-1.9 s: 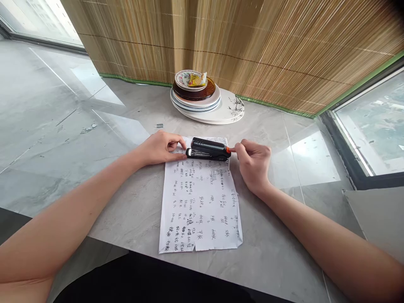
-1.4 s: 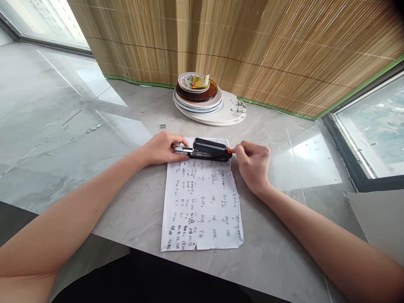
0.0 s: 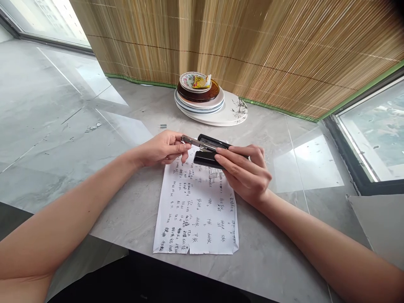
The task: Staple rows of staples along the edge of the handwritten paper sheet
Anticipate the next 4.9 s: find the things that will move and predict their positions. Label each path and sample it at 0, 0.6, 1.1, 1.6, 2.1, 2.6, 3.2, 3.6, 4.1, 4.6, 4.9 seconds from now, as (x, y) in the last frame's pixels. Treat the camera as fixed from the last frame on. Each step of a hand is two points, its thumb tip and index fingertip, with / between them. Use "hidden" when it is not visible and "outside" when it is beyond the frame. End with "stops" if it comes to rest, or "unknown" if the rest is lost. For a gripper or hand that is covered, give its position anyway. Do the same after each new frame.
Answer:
black stapler: (213, 151) (214, 155) (225, 147) (216, 152) (212, 149) stops
small strip of staples: (190, 146) (192, 149) (188, 141) (190, 151) (194, 166) (203, 166) (205, 167) (207, 164) (207, 165) stops
left hand: (196, 148)/(193, 150) (194, 152)/(194, 155) (193, 141)/(191, 149) (192, 155)/(184, 159) (190, 173)/(188, 174) (182, 187)/(195, 180) (180, 190)/(198, 182) (182, 156)/(189, 157) (167, 131)/(172, 122) (164, 132)/(172, 126) (164, 132)/(172, 130)
right hand: (221, 164)/(213, 158) (216, 173)/(207, 173) (234, 153)/(229, 145) (222, 156)/(217, 146) (206, 183)/(197, 172) (205, 183)/(193, 174) (206, 183)/(195, 172) (208, 180)/(197, 167) (208, 180)/(195, 168) stops

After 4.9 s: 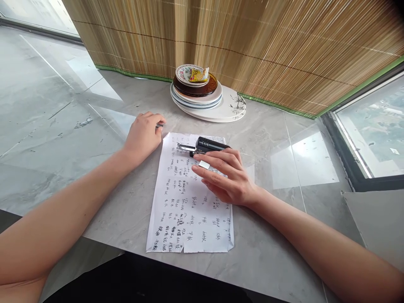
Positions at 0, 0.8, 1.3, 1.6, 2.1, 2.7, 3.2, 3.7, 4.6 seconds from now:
small strip of staples: (204, 165) (215, 176) (232, 156) (240, 146) (251, 133) hidden hidden hidden hidden
small strip of staples: (160, 125) (160, 126) (161, 126) (160, 127) (159, 127) (178, 124) (185, 140) (184, 143) (189, 149)
left hand: (159, 128)/(168, 127) (161, 127)/(168, 129) (163, 129)/(169, 131) (164, 129)/(170, 131) (167, 129)/(171, 130) (188, 141)/(188, 127) (190, 144)/(196, 142) (190, 143)/(192, 145) (190, 147)/(194, 147)
right hand: (206, 178)/(192, 169) (210, 183)/(216, 189) (210, 185)/(231, 198) (253, 148)/(252, 165) (258, 133)/(247, 131) (232, 146)/(230, 142) (225, 148)/(221, 147) (230, 143)/(223, 149) (230, 142)/(223, 148)

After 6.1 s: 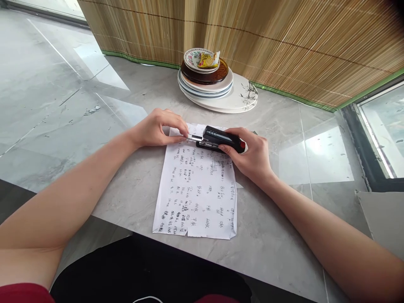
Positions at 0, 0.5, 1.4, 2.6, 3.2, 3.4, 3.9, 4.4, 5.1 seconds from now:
black stapler: (220, 140) (218, 145) (217, 148) (242, 126) (243, 126) (242, 128) (234, 133) (229, 139) (225, 144)
handwritten paper sheet: (197, 182) (197, 182) (197, 182) (203, 184) (197, 181) (198, 176) (194, 168) (185, 178) (188, 177)
left hand: (187, 139)/(187, 141) (197, 146)/(192, 141) (200, 144)/(215, 140) (204, 154)/(210, 137) (180, 127)/(187, 127) (176, 124)/(178, 131) (170, 118)/(172, 125) (189, 130)/(197, 122) (206, 165)/(217, 140)
right hand: (221, 146)/(223, 137) (221, 148)/(221, 139) (222, 148)/(220, 137) (252, 128)/(251, 113) (251, 127)/(249, 117) (251, 129)/(246, 118) (239, 135)/(235, 126) (228, 136)/(224, 130) (218, 146)/(214, 137)

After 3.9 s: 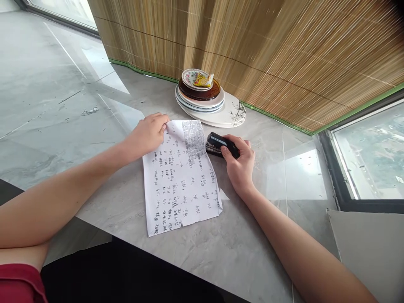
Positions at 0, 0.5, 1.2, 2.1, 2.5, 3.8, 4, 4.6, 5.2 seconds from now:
black stapler: (222, 146) (216, 151) (212, 154) (210, 157) (209, 158) (208, 159) (206, 159) (206, 157) (213, 148)
handwritten paper sheet: (181, 175) (171, 184) (175, 183) (179, 182) (175, 188) stops
left hand: (164, 126)/(164, 132) (179, 139)/(188, 132) (192, 173)/(205, 150) (178, 182)/(192, 178) (178, 180)/(192, 179) (178, 178)/(191, 177) (179, 177)/(191, 177) (181, 155)/(188, 157) (176, 158)/(181, 160)
right hand: (225, 147)/(222, 139) (214, 148)/(211, 142) (204, 156)/(201, 148) (203, 159)/(196, 152) (203, 160)/(196, 152) (201, 160)/(195, 153) (201, 160)/(193, 154) (203, 159)/(195, 152) (215, 150)/(218, 136)

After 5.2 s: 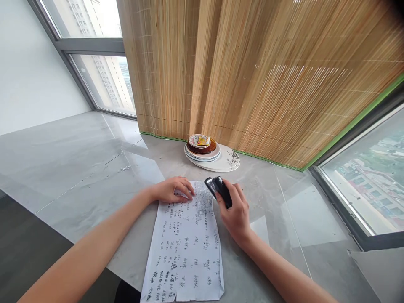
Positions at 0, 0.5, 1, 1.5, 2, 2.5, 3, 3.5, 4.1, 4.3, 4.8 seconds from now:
black stapler: (218, 191) (208, 205) (244, 222) (244, 222) (244, 222) (244, 222) (214, 208) (218, 208) (220, 200) (212, 211) (213, 216)
left hand: (190, 202)/(194, 203) (175, 173)/(163, 181) (174, 173)/(158, 178) (147, 164)/(135, 175) (137, 182)/(124, 194) (165, 209)/(172, 203) (179, 225)/(184, 209) (187, 227)/(195, 211) (183, 225)/(185, 210) (176, 223)/(182, 209) (171, 226)/(182, 210)
right hand: (220, 193)/(220, 181) (210, 207)/(207, 195) (253, 197)/(243, 194) (195, 187)/(191, 177) (177, 184)/(171, 174) (211, 189)/(203, 181) (219, 208)/(215, 201) (224, 216)/(221, 206) (227, 208)/(224, 196) (220, 219)/(216, 207) (236, 208)/(239, 223)

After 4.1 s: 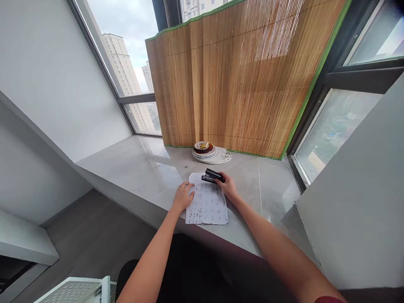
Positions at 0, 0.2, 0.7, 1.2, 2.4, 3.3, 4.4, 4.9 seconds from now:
black stapler: (213, 177) (208, 183) (208, 184) (205, 185) (197, 184) (201, 183) (208, 188) (208, 188)
left hand: (192, 191)/(194, 185) (188, 191)/(192, 184) (186, 192)/(192, 184) (187, 183)/(190, 183) (183, 183)/(187, 179) (198, 183)/(205, 187) (179, 184)/(180, 183) (186, 173)/(191, 170)
right hand: (216, 179)/(216, 175) (211, 185)/(210, 179) (219, 177)/(222, 186) (217, 177)/(219, 183) (202, 190)/(195, 189) (200, 191)/(195, 191) (232, 175)/(230, 171) (227, 173)/(225, 172)

